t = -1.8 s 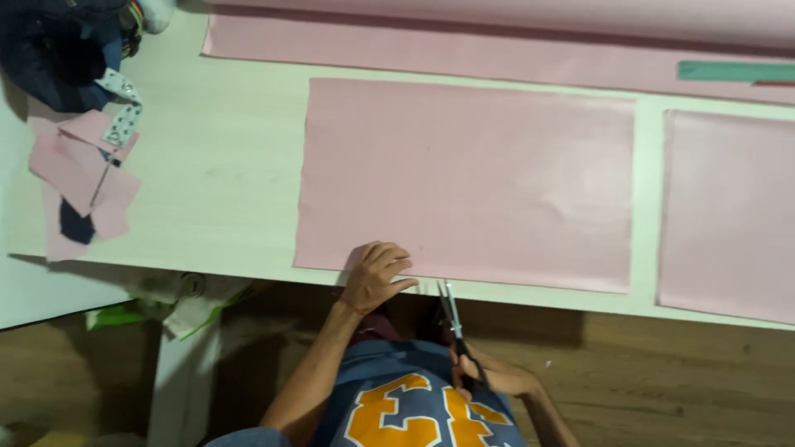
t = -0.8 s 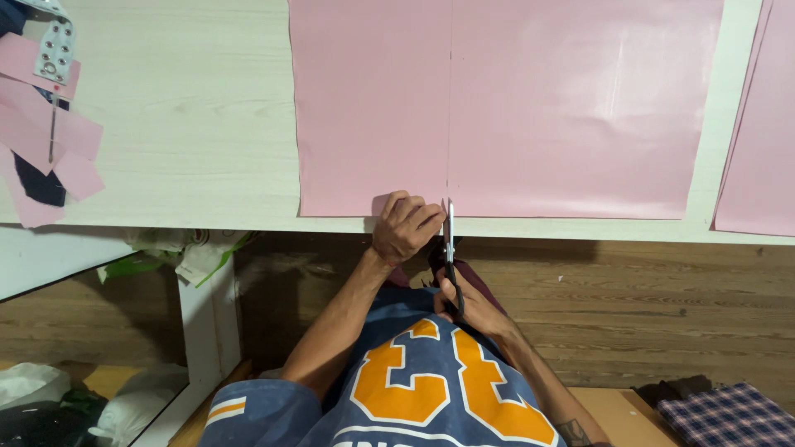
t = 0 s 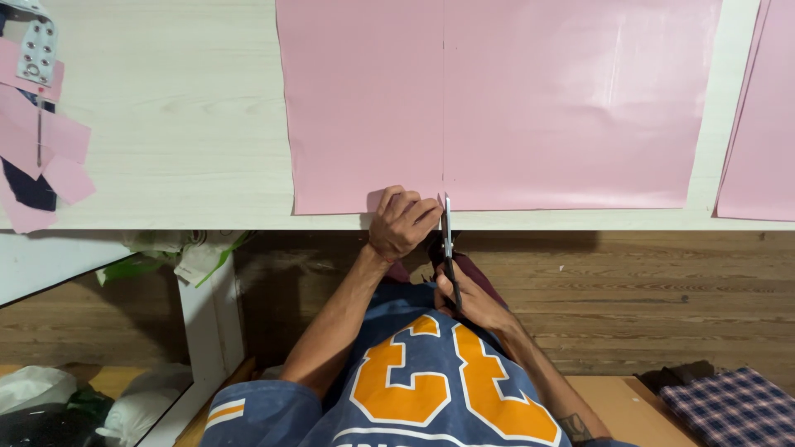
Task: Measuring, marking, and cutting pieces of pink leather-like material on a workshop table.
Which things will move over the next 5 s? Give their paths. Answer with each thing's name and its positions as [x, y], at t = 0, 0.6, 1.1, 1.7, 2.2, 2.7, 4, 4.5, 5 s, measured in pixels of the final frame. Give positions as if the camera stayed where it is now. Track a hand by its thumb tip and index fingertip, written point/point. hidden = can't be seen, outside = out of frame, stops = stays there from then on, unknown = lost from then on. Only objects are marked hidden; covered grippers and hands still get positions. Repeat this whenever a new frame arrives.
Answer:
black-handled scissors: [448, 248] [448, 245] [447, 235] [449, 221] [444, 200] [404, 186] [338, 128] [345, 99] [352, 78]
left hand: [437, 204]/[433, 212] [441, 206]/[435, 214] [437, 207]/[433, 214] [437, 211]/[433, 216] [421, 208]/[426, 204] [384, 203]/[375, 212] [343, 215]/[330, 216] [338, 207]/[337, 194] [342, 205]/[342, 186]
right hand: [440, 275]/[434, 283] [435, 273]/[433, 284] [439, 255]/[434, 267] [442, 229]/[433, 244] [435, 209]/[425, 224] [395, 198]/[387, 205] [326, 140]/[330, 158] [332, 112]/[338, 131] [340, 90]/[347, 113]

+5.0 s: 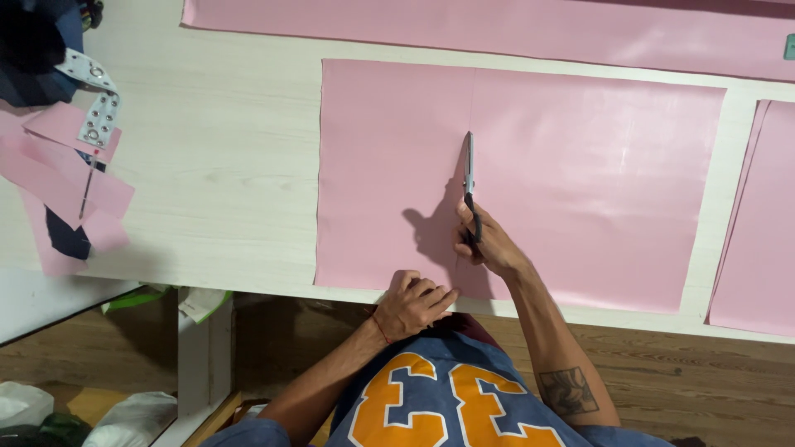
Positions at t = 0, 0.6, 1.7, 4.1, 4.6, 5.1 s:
black-handled scissors: [470, 191] [474, 158] [524, 161] [537, 152] stops
narrow pink offcut: [391, 176] [391, 176] [391, 176] [337, 61] [336, 45] [365, 38]
left hand: [452, 306]/[455, 289] [457, 307]/[456, 290] [454, 302]/[462, 276] [372, 149]/[388, 130] [366, 134]/[377, 112] [374, 138]/[394, 91]
right hand: [461, 202]/[458, 218] [463, 165]/[460, 184] [511, 183]/[500, 193] unknown

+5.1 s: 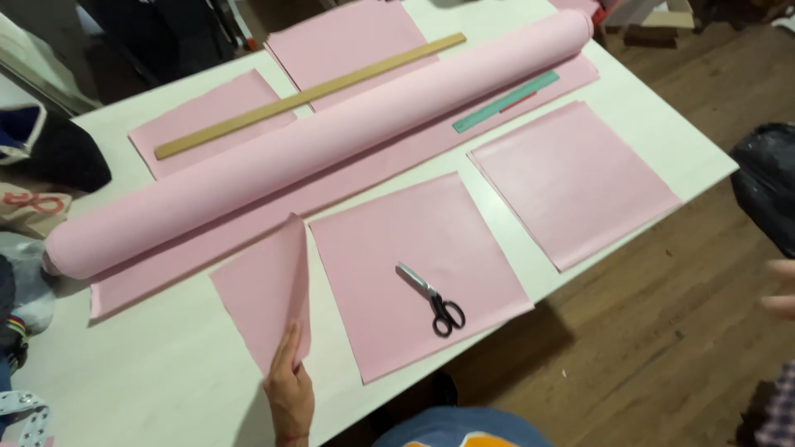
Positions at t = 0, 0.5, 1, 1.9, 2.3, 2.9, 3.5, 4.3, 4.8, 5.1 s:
black-handled scissors: [434, 297] [408, 299] [462, 310] [462, 310] [474, 305] [575, 269] [658, 203] [726, 168] [707, 151] [707, 151]
large pink sheet: [416, 271] [419, 261] [443, 273] [443, 273] [459, 280] [452, 293] [512, 264] [593, 230] [581, 227] [560, 240]
narrow pink offcut: [267, 296] [332, 273] [354, 272] [258, 386] stops
stack of square pink sheets: [571, 181] [571, 181] [571, 181] [571, 181] [571, 181] [571, 181] [571, 181] [571, 181] [658, 158] [596, 177]
left hand: [297, 365]/[293, 325] [358, 332]/[362, 302] [364, 334]/[351, 306] [310, 442]/[318, 407] [374, 403]/[346, 387] [399, 374]/[358, 339] [454, 337]/[442, 360] [505, 231]/[468, 226] [510, 215]/[471, 192] [508, 276]/[491, 266]
right hand: [750, 200]/[680, 171] [394, 320]/[412, 287] [485, 295]/[462, 273] [488, 301]/[479, 271] [472, 337]/[475, 305] [529, 292]/[552, 280] [588, 248]/[591, 238] [702, 187]/[706, 176] [639, 224]/[665, 206] [613, 217]/[628, 225]

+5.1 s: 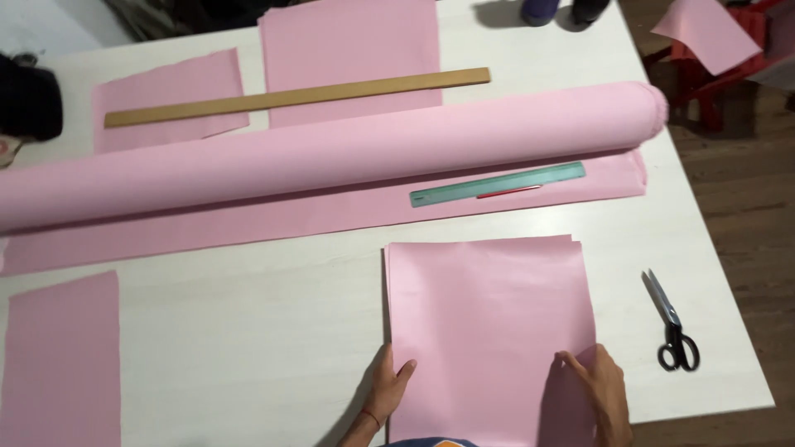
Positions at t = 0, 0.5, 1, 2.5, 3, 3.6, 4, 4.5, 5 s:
large pink sheet: [489, 348] [491, 301] [480, 322] [486, 328] [439, 102] [419, 92] [433, 102] stops
stack of square pink sheets: [489, 348] [491, 300] [480, 323] [479, 331] [440, 105] [420, 97] [433, 105] stops
left hand: [411, 365]/[404, 342] [385, 327]/[377, 326] [383, 339]/[391, 342] [370, 363]/[360, 342] [308, 95]/[302, 65] [317, 101]/[319, 76] [308, 133]/[318, 116] [304, 156]/[269, 134] [272, 139]/[274, 140]
right hand: [560, 351]/[576, 364] [586, 335]/[585, 327] [568, 341]/[572, 331] [564, 347]/[568, 320] [530, 75]/[539, 42] [489, 93]/[511, 66] [496, 115]/[514, 78] [510, 121]/[533, 82] [507, 117]/[529, 86]

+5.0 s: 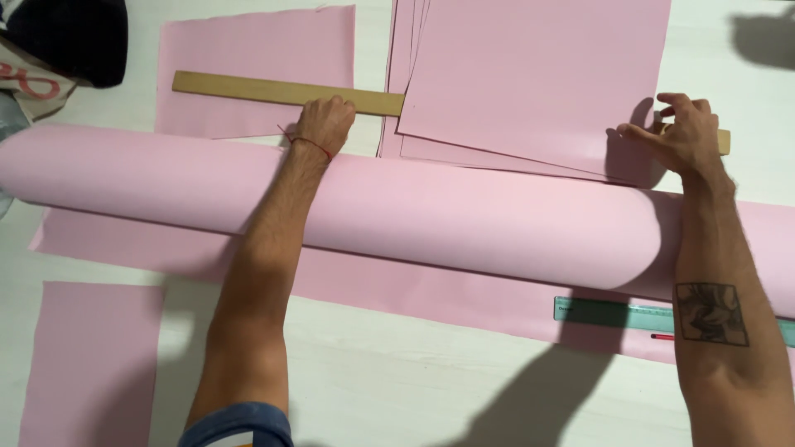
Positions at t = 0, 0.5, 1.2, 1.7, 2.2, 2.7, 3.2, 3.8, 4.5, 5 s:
narrow pink offcut: [94, 370] [94, 370] [94, 370] [94, 370] [94, 370] outside outside outside outside outside
rectangular pink offcut: [255, 73] [247, 71] [234, 94] [302, 384] [336, 443] outside outside outside outside outside
left hand: [332, 116]/[335, 117] [341, 113]/[321, 107] [266, 94]/[263, 97] outside outside outside outside outside outside outside
right hand: [621, 131]/[658, 94] [630, 136]/[671, 102] [602, 156]/[642, 112] [486, 325]/[462, 324] outside/[412, 400] outside/[451, 445] outside [534, 413]/[526, 398] outside outside

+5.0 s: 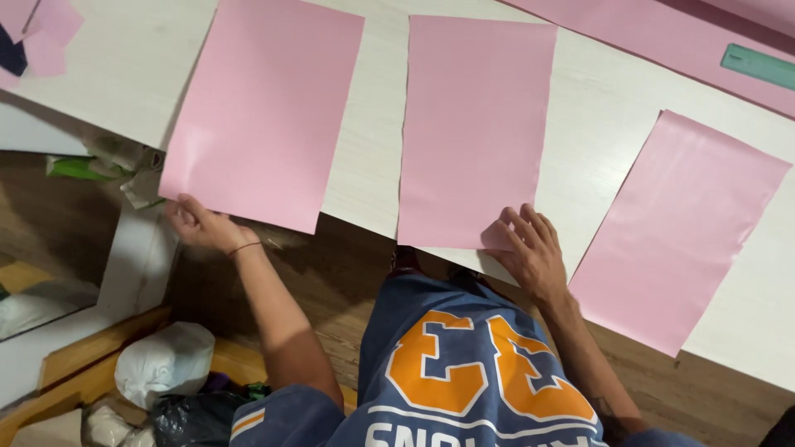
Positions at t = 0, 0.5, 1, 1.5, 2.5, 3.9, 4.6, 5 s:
narrow pink offcut: [266, 114] [265, 115] [238, 124] [217, 146] [189, 150] [615, 223] [494, 151] [593, 145]
rectangular pink offcut: [677, 230] [677, 230] [677, 230] [677, 230] [677, 230] [677, 230] [578, 156] [603, 152]
rectangular pink offcut: [475, 134] [464, 143] [592, 185] [466, 105] [386, 68] [319, 19] stops
rectangular pink offcut: hidden hidden [467, 131] [467, 131] [362, 177] [406, 102] stops
left hand: [181, 193]/[174, 193] [173, 181]/[169, 177] [134, 191]/[137, 176] [114, 194]/[118, 183] [68, 174]/[73, 170] [667, 130]/[689, 95] [557, 56]/[558, 39] [654, 95]/[649, 93]
right hand: [484, 250]/[495, 223] [480, 260]/[491, 258] [650, 195]/[648, 182] [455, 93]/[464, 44] [337, 174]/[356, 141] [617, 289]/[662, 262] [755, 134]/[768, 119] outside

